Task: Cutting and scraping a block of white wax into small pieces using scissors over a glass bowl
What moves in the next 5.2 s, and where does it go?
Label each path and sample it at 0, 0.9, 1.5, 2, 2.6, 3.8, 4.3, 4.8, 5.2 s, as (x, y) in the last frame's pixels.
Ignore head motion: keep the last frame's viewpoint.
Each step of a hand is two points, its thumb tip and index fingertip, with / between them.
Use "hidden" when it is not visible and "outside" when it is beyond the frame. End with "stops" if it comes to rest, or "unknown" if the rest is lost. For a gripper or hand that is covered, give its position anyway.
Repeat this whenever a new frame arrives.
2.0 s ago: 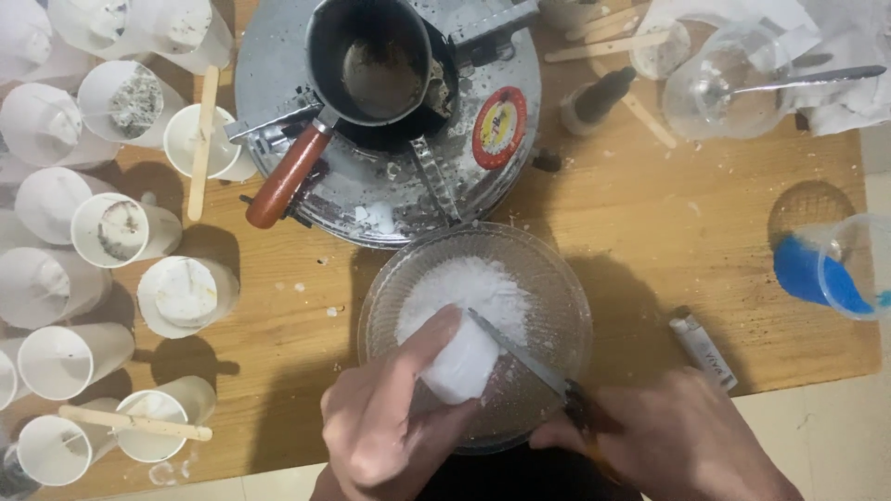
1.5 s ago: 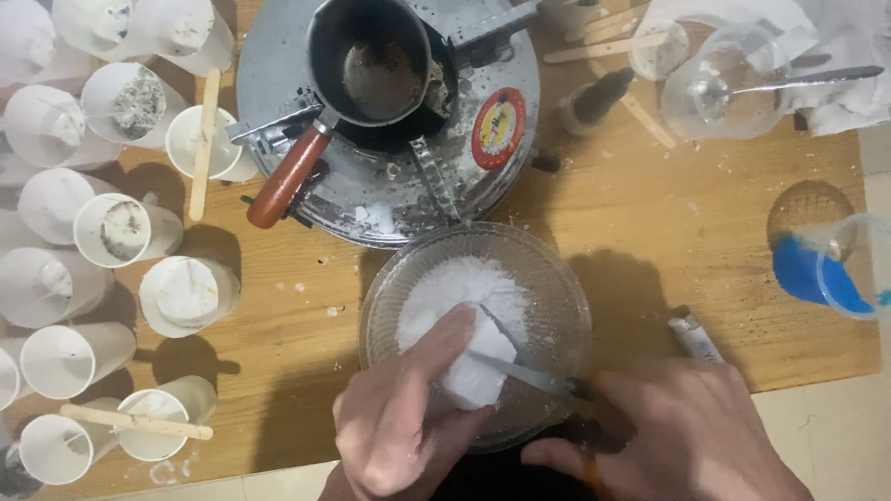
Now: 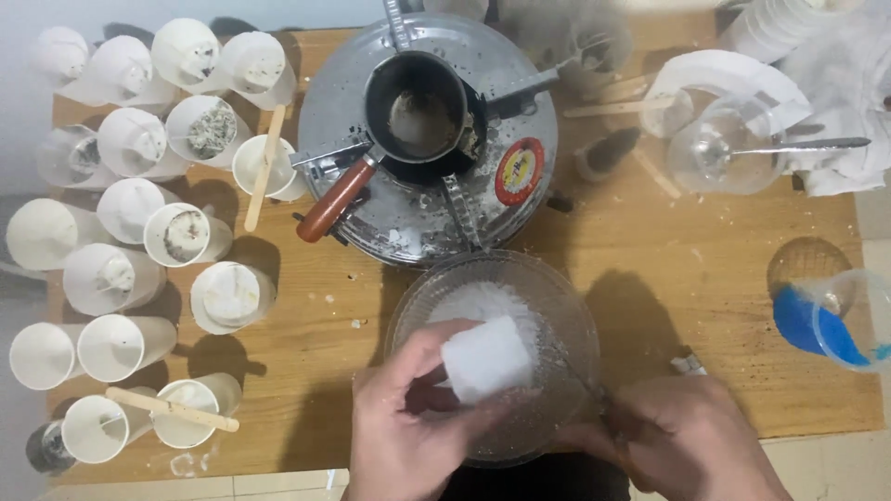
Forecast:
white wax block: (489, 358) (507, 354) (512, 348) (494, 339) (488, 344) (508, 348) (505, 346) (493, 341) (507, 340)
orange-handled scissors: (593, 391) (578, 398) (574, 398) (571, 400) (572, 409) (577, 403) (576, 402) (572, 399) (578, 393)
left hand: (528, 400)/(487, 333) (502, 376)/(486, 334) (515, 369)/(485, 330) (504, 357)/(472, 322) (498, 359)/(470, 329) (516, 371)/(484, 330) (522, 375)/(477, 327) (513, 358)/(473, 326) (533, 364)/(477, 323)
right hand: (564, 435)/(636, 443) (550, 467)/(609, 396) (542, 454)/(613, 398) (550, 435)/(613, 402) (553, 432)/(624, 419) (552, 458)/(617, 396) (552, 457)/(626, 410) (566, 431)/(617, 402) (557, 448)/(628, 421)

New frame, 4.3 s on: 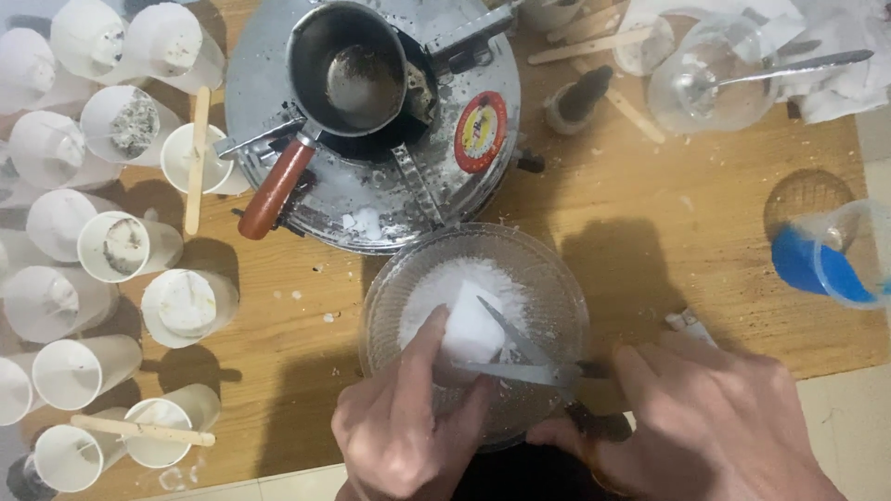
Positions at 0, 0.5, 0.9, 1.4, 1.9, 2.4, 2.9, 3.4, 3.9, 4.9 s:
white wax block: (471, 331) (461, 325) (473, 323) (487, 340) (469, 329) (470, 335) (492, 351) (466, 343) (463, 334) (468, 334)
left hand: (492, 360)/(438, 314) (485, 340)/(437, 312) (505, 346)/(438, 309) (485, 364)/(450, 323) (493, 349)/(435, 312) (491, 356)/(435, 322) (514, 379)/(454, 333) (490, 347)/(444, 317) (493, 345)/(435, 315) (494, 360)/(436, 315)
right hand: (540, 434)/(614, 378) (553, 405)/(606, 368) (544, 425)/(616, 390) (543, 434)/(620, 377) (557, 405)/(606, 378) (542, 426)/(633, 405) (550, 434)/(628, 378) (547, 400)/(604, 381) (546, 400)/(605, 381) (569, 404)/(598, 378)

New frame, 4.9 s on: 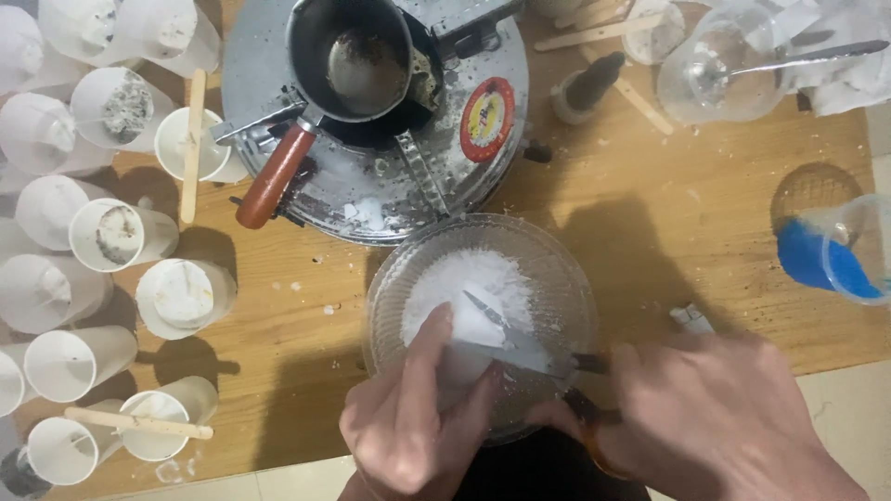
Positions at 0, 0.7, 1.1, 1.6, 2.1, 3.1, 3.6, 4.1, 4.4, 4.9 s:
white wax block: (472, 334) (466, 334) (482, 341) (473, 346) (449, 321) (490, 319) (491, 301) (480, 300) stops
orange-handled scissors: (558, 365) (556, 352) (582, 347) (576, 354) (610, 347) (610, 337) (613, 338) (603, 424) (603, 387) (610, 397)
left hand: (498, 361)/(439, 314) (495, 340)/(439, 313) (510, 370)/(464, 314) (493, 389)/(457, 313) (481, 340)/(426, 292) (517, 352)/(468, 281) (513, 330)/(475, 273) (507, 317)/(388, 249) (486, 317)/(330, 282) (504, 324)/(432, 333)
right hand: (572, 404)/(601, 377) (600, 402)/(640, 392) (565, 410)/(640, 374) (574, 380)/(662, 347) (621, 373)/(672, 378) (590, 390)/(645, 375) (580, 387)/(653, 378) (630, 455)/(674, 450) (571, 433)/(635, 432) (575, 433)/(640, 435)

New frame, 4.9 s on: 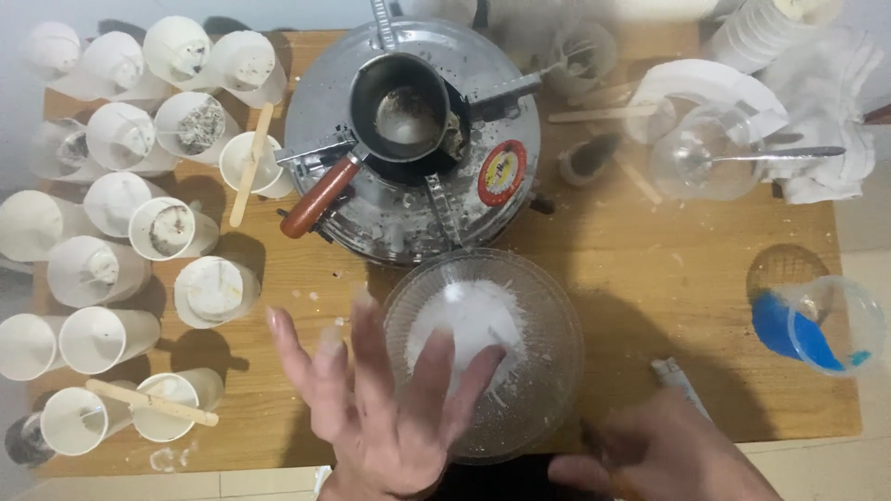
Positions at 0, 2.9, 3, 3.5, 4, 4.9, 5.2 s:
orange-handled scissors: (590, 437) hidden (579, 438) (516, 462) (507, 482) (551, 447) (573, 421)
left hand: (500, 344)/(442, 336) (532, 414)/(448, 317) (475, 419)/(460, 295) (356, 361)/(523, 322) (439, 388)/(531, 322) (556, 493)/(542, 346) outside/(515, 356)

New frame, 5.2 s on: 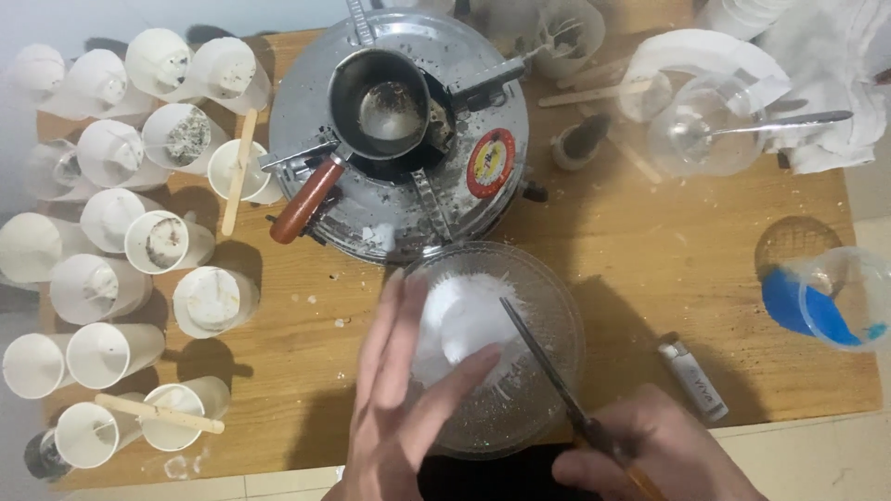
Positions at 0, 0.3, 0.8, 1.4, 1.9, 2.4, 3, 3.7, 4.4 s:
orange-handled scissors: (575, 411) (564, 420) (551, 435) (595, 383) (593, 420) (611, 389) (594, 323) (584, 324) (479, 309)
left hand: outside/(498, 350) (485, 362)/(467, 281) (327, 320)/(486, 280) (325, 329)/(486, 282) (302, 411)/(435, 279) (447, 365)/(460, 422) (495, 371)/(495, 337) (612, 427)/(580, 301) (488, 293)/(559, 307)
right hand: (550, 473)/(626, 480) (535, 467)/(556, 460) (519, 482)/(596, 477) (556, 422)/(608, 434) (549, 448)/(603, 448) (574, 427)/(634, 436) (569, 366)/(624, 366) (583, 374)/(582, 357) outside

